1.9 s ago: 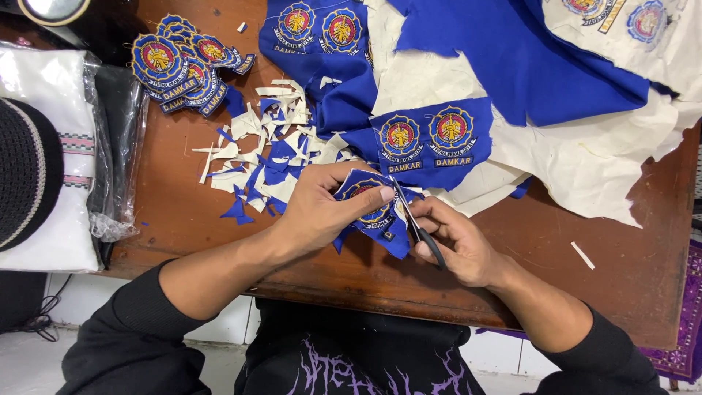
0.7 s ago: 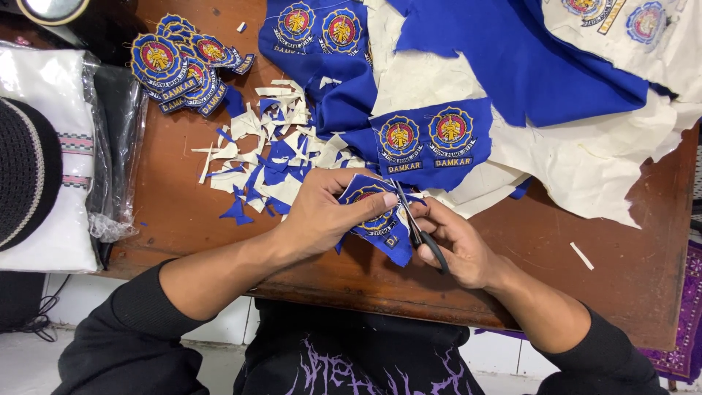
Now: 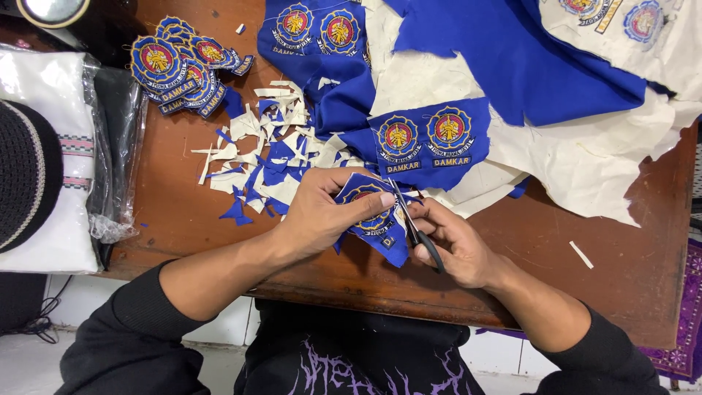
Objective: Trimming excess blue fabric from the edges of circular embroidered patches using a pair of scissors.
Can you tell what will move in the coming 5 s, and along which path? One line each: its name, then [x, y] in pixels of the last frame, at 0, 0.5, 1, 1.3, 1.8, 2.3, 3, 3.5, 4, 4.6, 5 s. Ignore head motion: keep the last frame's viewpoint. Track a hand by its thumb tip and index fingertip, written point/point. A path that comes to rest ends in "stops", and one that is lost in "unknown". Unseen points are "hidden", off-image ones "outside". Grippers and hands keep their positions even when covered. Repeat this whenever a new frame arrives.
left hand: [385, 197]/[387, 194] [385, 190]/[387, 192] [388, 193]/[390, 195] [387, 192]/[390, 192] [390, 199]/[392, 202] [391, 203]/[394, 206] [392, 204]/[396, 208] [383, 194]/[387, 198] [387, 192]/[394, 190] [393, 198]/[400, 197] [392, 197]/[400, 193]
right hand: [415, 252]/[400, 225] [415, 252]/[401, 224] [415, 255]/[400, 228] [414, 253]/[399, 225] [412, 257]/[399, 229] [412, 259]/[399, 229] [412, 258]/[398, 229] [413, 239]/[402, 210] [407, 253]/[410, 213] stops

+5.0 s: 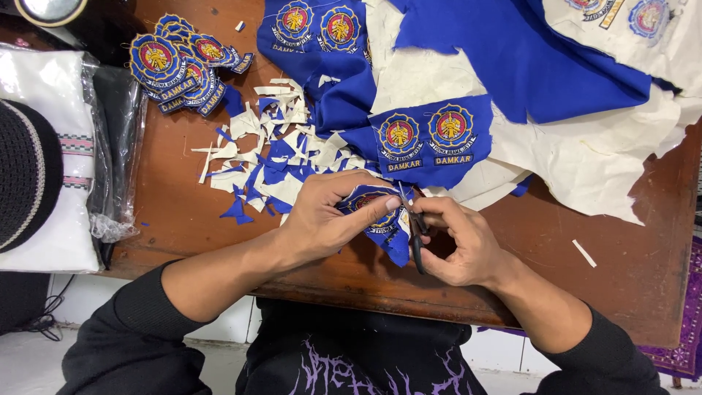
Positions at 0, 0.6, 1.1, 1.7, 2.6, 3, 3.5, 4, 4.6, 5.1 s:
right hand: [406, 248]/[408, 214] [412, 248]/[404, 209] [407, 247]/[411, 206] [410, 247]/[410, 210] [415, 252]/[399, 225] [416, 250]/[398, 224] [413, 248]/[399, 224] [415, 250]/[418, 206] [415, 250]/[415, 211] [422, 249]/[399, 221]

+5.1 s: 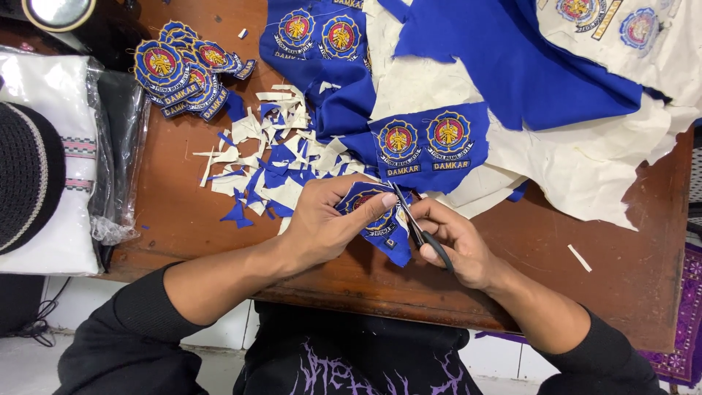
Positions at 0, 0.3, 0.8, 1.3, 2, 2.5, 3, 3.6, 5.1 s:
black-handled scissors: [418, 229] [417, 229] [412, 224] [440, 196] [446, 207] [458, 207] [464, 199] stops
blue fabric piece with one embroidered patch: [372, 212] [372, 209] [372, 208] [373, 203] [395, 225] [406, 220] [422, 191] stops
left hand: [384, 198]/[389, 202] [386, 198]/[391, 204] [385, 194]/[390, 198] [383, 196]/[392, 190] [409, 234]/[407, 192] [414, 252]/[414, 191] [412, 226]/[405, 184] [404, 218]/[404, 192] [411, 210]/[405, 205]
right hand: [420, 251]/[398, 225] [415, 251]/[396, 226] [410, 244]/[399, 221] [433, 212]/[423, 189] [410, 233]/[430, 187] [423, 220]/[446, 190] [425, 213]/[453, 181] [420, 213]/[446, 181] [426, 209]/[452, 179]

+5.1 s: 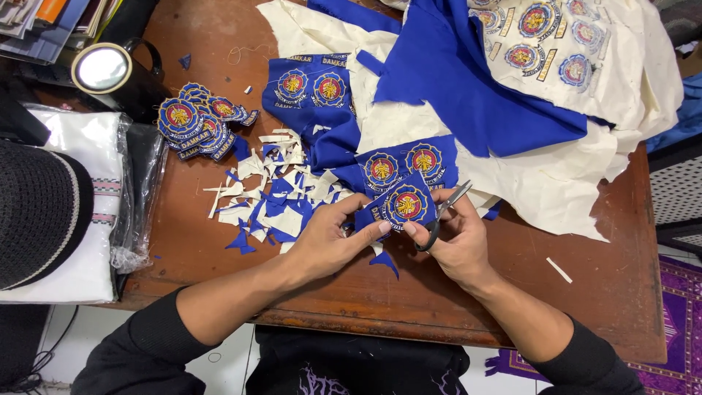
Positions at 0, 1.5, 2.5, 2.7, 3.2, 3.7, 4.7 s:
blue fabric piece with one embroidered patch: [403, 206] [395, 215] [381, 192] [375, 186] [387, 198] [387, 201] [389, 207]
left hand: [390, 223]/[385, 220] [392, 223]/[385, 233] [383, 211]/[379, 220] [377, 199]/[375, 213] [388, 213]/[383, 228] [386, 201]/[380, 236] [380, 213]/[365, 242]
right hand: [406, 225]/[427, 199] [396, 230]/[410, 205] [401, 229]/[415, 207] [397, 228]/[412, 205] [405, 217]/[422, 196] [401, 222]/[420, 198] [399, 227]/[417, 203]

